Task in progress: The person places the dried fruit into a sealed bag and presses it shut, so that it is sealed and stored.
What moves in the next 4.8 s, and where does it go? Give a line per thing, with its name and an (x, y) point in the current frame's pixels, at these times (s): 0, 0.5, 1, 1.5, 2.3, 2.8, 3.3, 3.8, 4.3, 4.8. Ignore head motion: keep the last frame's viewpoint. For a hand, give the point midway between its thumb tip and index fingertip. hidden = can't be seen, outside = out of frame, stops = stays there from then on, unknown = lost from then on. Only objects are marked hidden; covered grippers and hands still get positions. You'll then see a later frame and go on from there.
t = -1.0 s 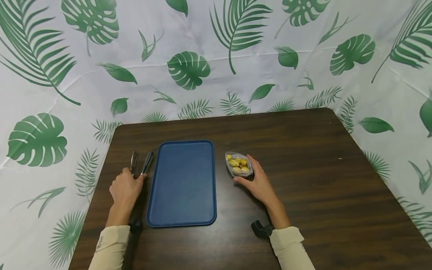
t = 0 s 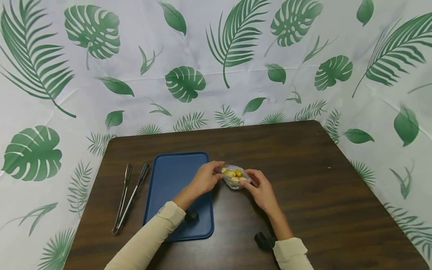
clear zip bag of yellow dried fruit: (234, 177) (233, 177) (239, 170) (238, 167) (235, 169) (239, 170) (234, 168) (239, 168) (233, 171) (233, 168)
left hand: (226, 169) (224, 170) (230, 161) (228, 157) (224, 152) (227, 152) (224, 149) (230, 153) (226, 152) (218, 155)
right hand: (243, 177) (248, 174) (258, 164) (249, 174) (251, 177) (249, 177) (249, 184) (250, 179) (247, 171) (251, 164)

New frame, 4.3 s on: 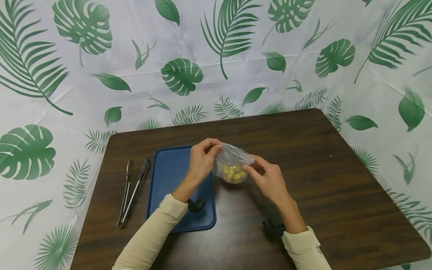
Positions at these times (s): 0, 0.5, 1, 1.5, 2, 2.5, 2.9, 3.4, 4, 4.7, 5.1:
clear zip bag of yellow dried fruit: (233, 164) (233, 161) (236, 165) (245, 161) (241, 159) (240, 166) (237, 176) (234, 181) (233, 183) (233, 184) (234, 188)
left hand: (225, 145) (217, 148) (225, 169) (226, 170) (223, 170) (226, 167) (227, 162) (227, 168) (229, 173) (233, 172) (236, 174)
right hand: (247, 163) (250, 156) (254, 155) (271, 150) (266, 150) (261, 157) (257, 165) (255, 173) (251, 173) (245, 172) (239, 175)

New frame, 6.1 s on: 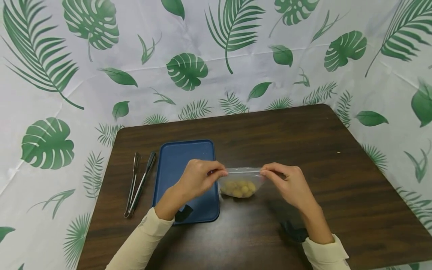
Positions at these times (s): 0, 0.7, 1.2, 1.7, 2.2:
clear zip bag of yellow dried fruit: (240, 182) (241, 182) (236, 174) (236, 175) hidden
left hand: (229, 174) (229, 159) (233, 161) (235, 170) unknown
right hand: (263, 174) (252, 156) (241, 166) (249, 165) unknown

